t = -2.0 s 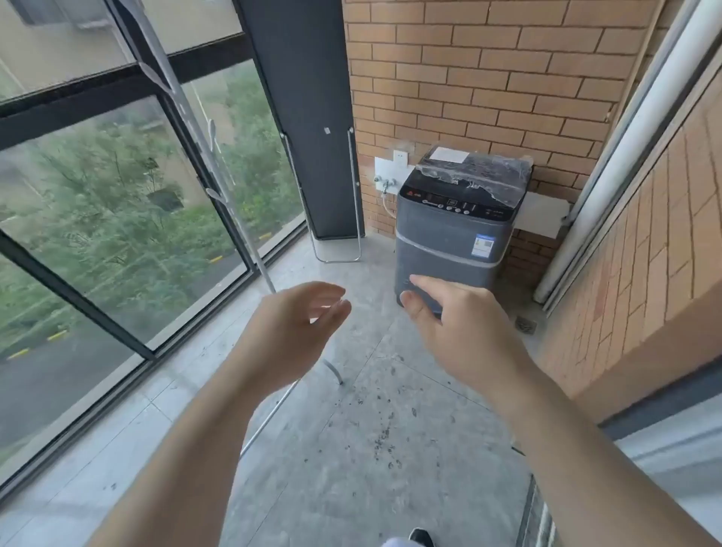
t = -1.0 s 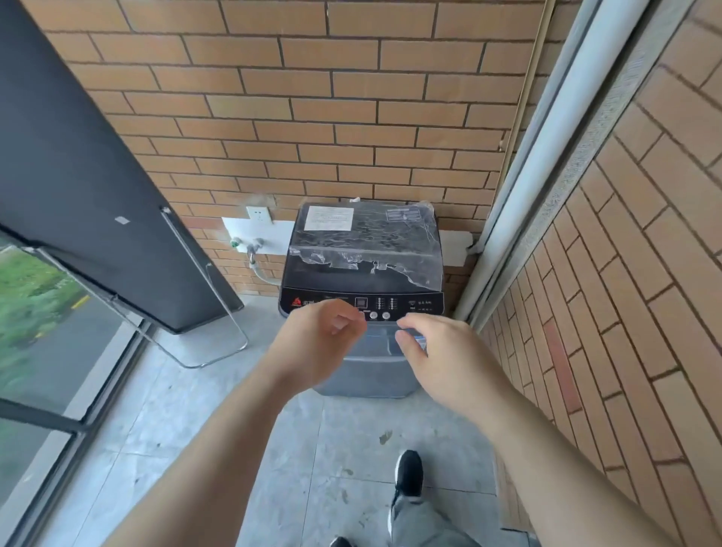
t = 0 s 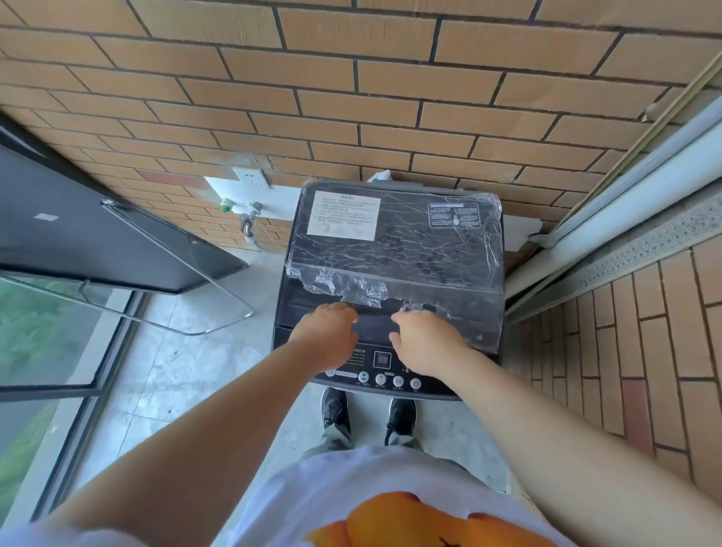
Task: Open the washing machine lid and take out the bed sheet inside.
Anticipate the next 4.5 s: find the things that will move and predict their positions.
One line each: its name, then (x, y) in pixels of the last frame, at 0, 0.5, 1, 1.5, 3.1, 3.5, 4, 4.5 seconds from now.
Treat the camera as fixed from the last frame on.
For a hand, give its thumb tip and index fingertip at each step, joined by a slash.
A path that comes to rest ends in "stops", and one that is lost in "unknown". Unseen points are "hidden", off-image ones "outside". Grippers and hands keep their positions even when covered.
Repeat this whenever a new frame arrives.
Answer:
dark translucent washing machine lid: (394, 262) (395, 266) (399, 246) (401, 174) (394, 168) stops
white floral bed sheet: hidden hidden (379, 305) (379, 305) (379, 305) (380, 297) (374, 296) (366, 311)
left hand: (353, 329)/(356, 315) (335, 349)/(344, 326) (333, 297)/(327, 266) (328, 153)/(326, 142) (324, 323)/(323, 325) (322, 325)/(321, 328) (323, 323)/(323, 324) (338, 266)/(338, 279)
right hand: (394, 332)/(397, 324) (374, 346)/(386, 314) (360, 295)/(394, 266) (398, 195)/(405, 168) (386, 325)/(381, 331) (380, 334)/(379, 323) (380, 307)/(387, 294) (393, 284)/(393, 288)

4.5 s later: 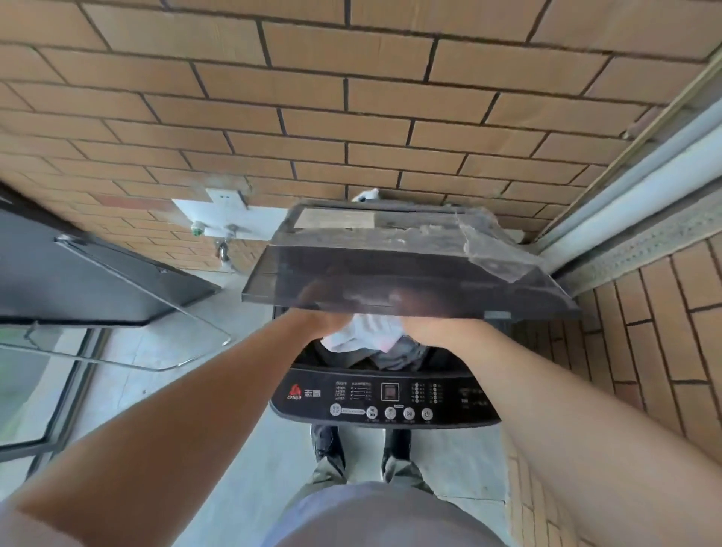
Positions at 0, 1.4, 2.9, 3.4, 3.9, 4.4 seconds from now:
dark translucent washing machine lid: (400, 262) (423, 139) (567, 123) stops
white floral bed sheet: (367, 338) (383, 283) (391, 263) (412, 275) (423, 275) (427, 268)
left hand: (342, 297)/(345, 313) (377, 146)/(380, 113) (428, 201)/(389, 209) (395, 158)/(397, 177) (387, 190)/(362, 213) (386, 218)/(346, 222)
right hand: (397, 310)/(397, 314) (444, 238)/(433, 232) (511, 104)/(507, 157) (433, 198)/(470, 215) (433, 225)/(452, 176) (486, 137)/(477, 152)

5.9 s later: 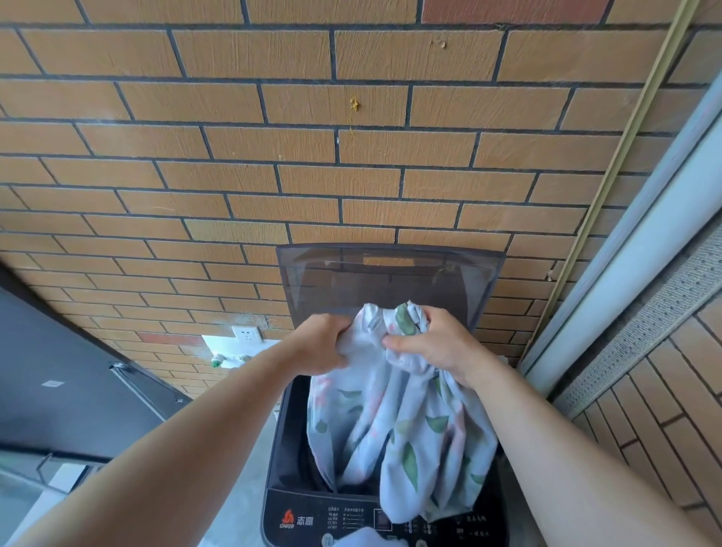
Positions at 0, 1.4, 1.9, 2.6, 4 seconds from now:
white floral bed sheet: (397, 412) (413, 429) (415, 434) (420, 401) (435, 391)
left hand: (346, 360)/(345, 339) (367, 318)/(361, 319) (352, 348)/(386, 304) (350, 337)/(345, 342) (365, 304)/(355, 317)
right hand: (382, 344)/(391, 333) (385, 376)/(391, 330) (371, 371)/(383, 330) (402, 320)/(421, 283) (435, 313)/(440, 282)

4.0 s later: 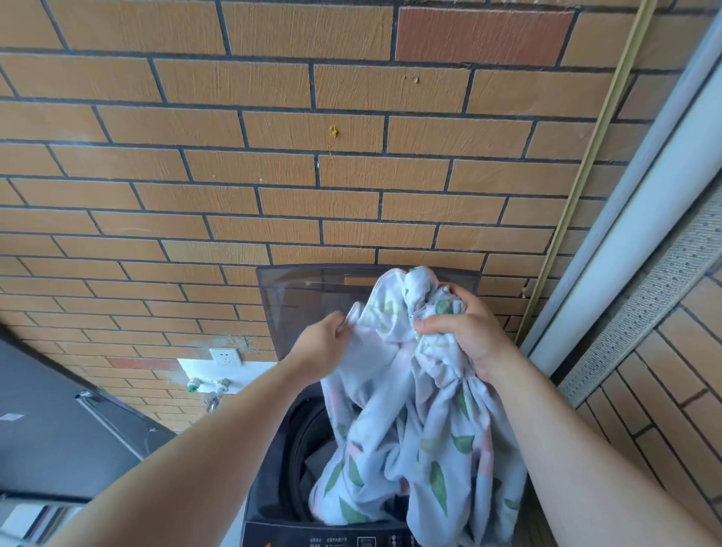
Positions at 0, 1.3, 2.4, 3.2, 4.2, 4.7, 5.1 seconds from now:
white floral bed sheet: (415, 412) (386, 426) (389, 428) (387, 433) (392, 434) (404, 431) (399, 416)
left hand: (346, 325)/(336, 338) (361, 284)/(387, 283) (366, 311)/(372, 290) (364, 270)/(372, 276) (384, 297)/(390, 309) (357, 314)/(349, 313) (381, 315)/(386, 297)
right hand: (413, 333)/(418, 303) (368, 374)/(360, 328) (354, 371)/(350, 341) (352, 384)/(341, 353) (358, 370)/(355, 348) (396, 353)/(402, 317) (403, 322)/(396, 301)

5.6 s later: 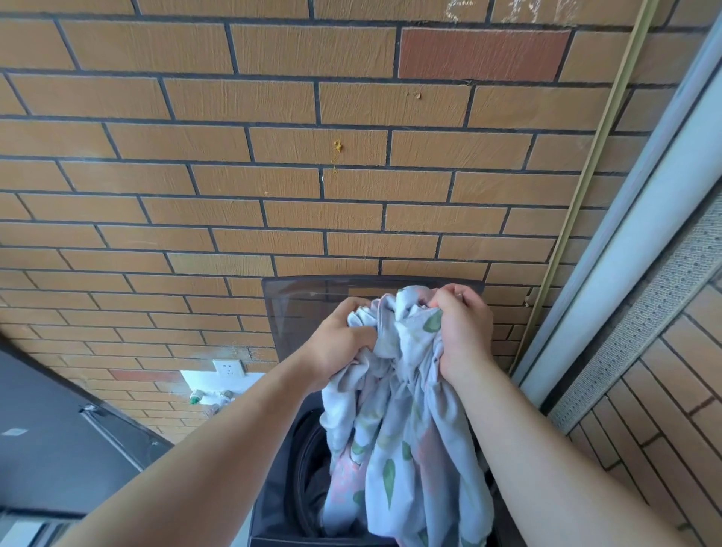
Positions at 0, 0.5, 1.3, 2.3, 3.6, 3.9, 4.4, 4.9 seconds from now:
white floral bed sheet: (404, 417) (382, 423) (297, 429) outside hidden hidden outside outside
left hand: (375, 339)/(382, 316) (389, 343)/(387, 328) (231, 299)/(215, 270) outside unknown
right hand: (432, 306)/(434, 299) (421, 265)/(389, 267) (245, 279)/(206, 285) outside outside unknown

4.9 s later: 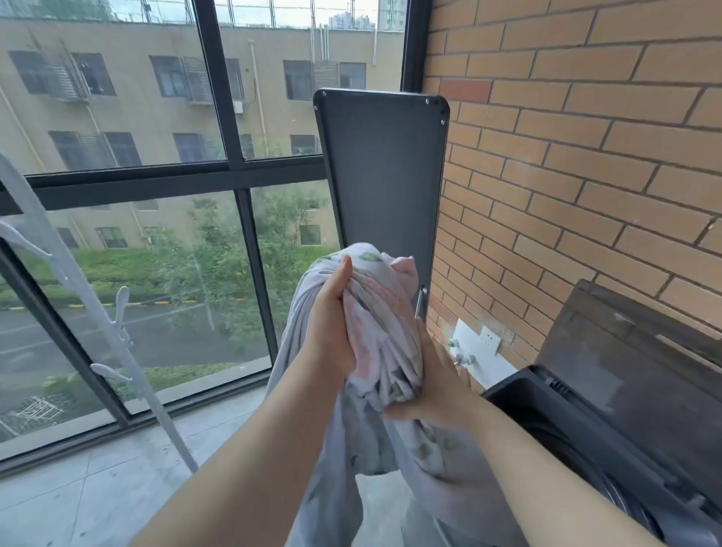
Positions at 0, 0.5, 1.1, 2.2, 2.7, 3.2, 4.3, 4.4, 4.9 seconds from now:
dark translucent washing machine lid: (643, 372) (643, 372) (643, 372) (643, 372) (643, 372) (643, 372) (643, 372) (643, 372) outside
white floral bed sheet: (378, 378) (402, 394) (417, 358) (400, 371) (376, 339) (344, 305) (488, 414) (509, 417) (554, 413)
left hand: (351, 263)/(395, 272) (406, 300)/(425, 309) (350, 265)/(405, 273) (412, 273)/(426, 278) (374, 264)/(383, 266) (342, 258)/(349, 255) (549, 312)/(520, 313) (571, 313)/(535, 317) (621, 335)/(593, 337)
right hand: (380, 415)/(414, 317) (405, 304)/(426, 288) (444, 359)/(447, 353) (402, 380)/(424, 315) (490, 323)/(493, 322) (429, 222)/(460, 208) (573, 367)/(569, 364) (607, 367)/(607, 354) (673, 380)/(709, 331)

